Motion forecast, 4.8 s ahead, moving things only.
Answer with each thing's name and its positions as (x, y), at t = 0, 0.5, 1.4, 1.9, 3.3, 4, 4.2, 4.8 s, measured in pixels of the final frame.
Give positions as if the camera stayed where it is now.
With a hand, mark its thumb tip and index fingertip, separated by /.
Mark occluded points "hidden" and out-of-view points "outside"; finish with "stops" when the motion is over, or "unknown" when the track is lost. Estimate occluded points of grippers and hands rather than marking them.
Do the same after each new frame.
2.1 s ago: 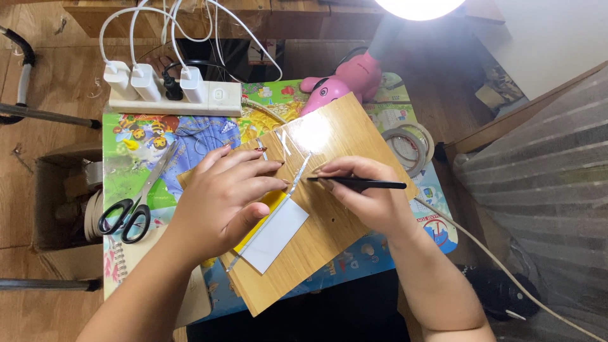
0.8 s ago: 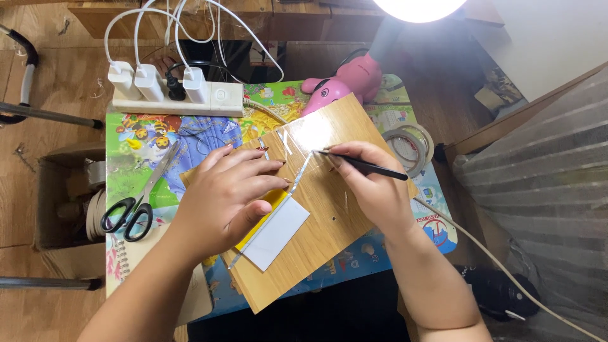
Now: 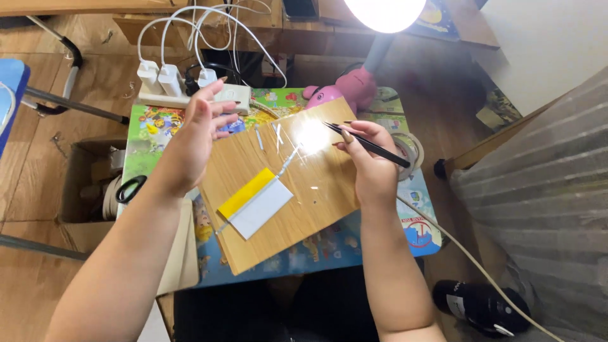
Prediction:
black tweezers: (369, 145) (372, 147) (369, 151) (353, 143) (353, 186) (354, 166) (340, 174) (359, 178)
left hand: (198, 100)/(221, 86) (208, 113)/(221, 93) (225, 124)/(233, 100) (225, 120)/(228, 94) (186, 126)/(223, 135) (197, 128)/(230, 138) (200, 129)/(230, 138) (301, 179)/(292, 183)
right hand: (347, 134)/(355, 122) (352, 134)/(353, 126) (349, 140)/(350, 130) (328, 139)/(328, 128) (326, 193)/(325, 173) (329, 171)/(329, 157) (314, 174)/(314, 160) (331, 183)/(336, 169)

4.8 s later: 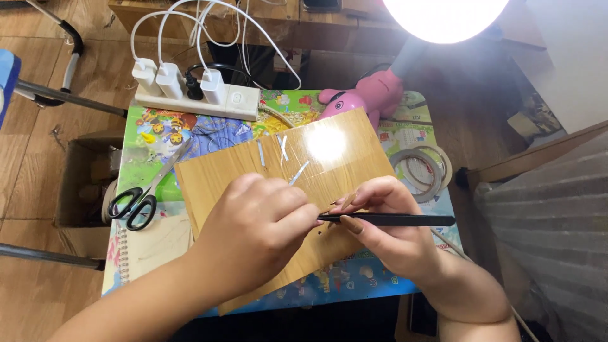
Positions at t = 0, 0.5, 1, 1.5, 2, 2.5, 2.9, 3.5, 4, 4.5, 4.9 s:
black tweezers: (385, 219) (393, 205) (384, 208) (386, 209) (390, 200) (393, 184) (391, 184) (399, 175) (423, 153) stops
left hand: (314, 218)/(303, 220) (174, 144)/(185, 162) (180, 147)/(193, 172) (183, 146)/(196, 176) (196, 142)/(205, 162) (252, 152)/(249, 136) (257, 148)/(253, 136) (275, 190)/(267, 184) (329, 205)/(327, 203) (327, 190)/(338, 190) (330, 187)/(341, 188)
right hand: (349, 221)/(357, 205) (352, 207)/(349, 187) (349, 209)/(344, 185) (352, 208)/(345, 179) (357, 201)/(355, 168) (360, 190)/(359, 156) (359, 191)/(357, 157) (366, 175)/(364, 152) (415, 148)/(413, 126) stops

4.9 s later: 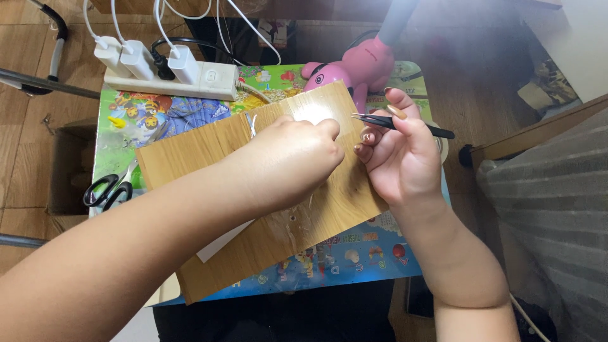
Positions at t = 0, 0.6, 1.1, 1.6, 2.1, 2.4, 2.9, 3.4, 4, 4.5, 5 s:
left hand: (304, 169)/(317, 169) (303, 166)/(311, 166) (315, 163)/(312, 161) (312, 163)/(324, 149) (313, 211)/(323, 164) (330, 219)/(331, 151) (234, 109)/(239, 108) (237, 114)/(241, 113) (258, 165)/(250, 167) (294, 192)/(294, 193) (297, 177)/(312, 180)

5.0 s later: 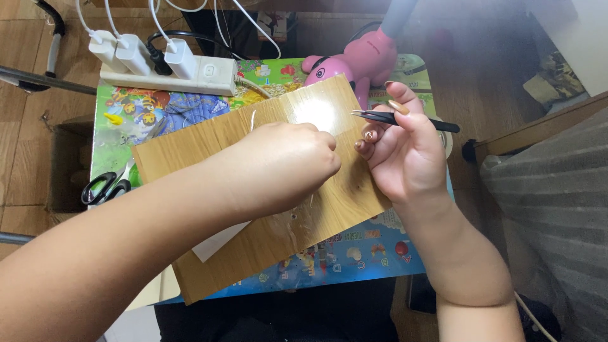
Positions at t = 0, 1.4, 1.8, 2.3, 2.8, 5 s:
black tweezers: (406, 121) (405, 118) (405, 119) (406, 118) (405, 119) (456, 314)
left hand: (297, 174)/(312, 178) (287, 203)/(307, 191) (269, 224)/(303, 201) (304, 237)/(314, 175) (305, 251)/(320, 175) unknown
right hand: (396, 115)/(394, 91) (396, 113)/(394, 89) (397, 113)/(394, 89) (396, 113)/(394, 89) (395, 113)/(393, 89) (458, 281)/(417, 282)

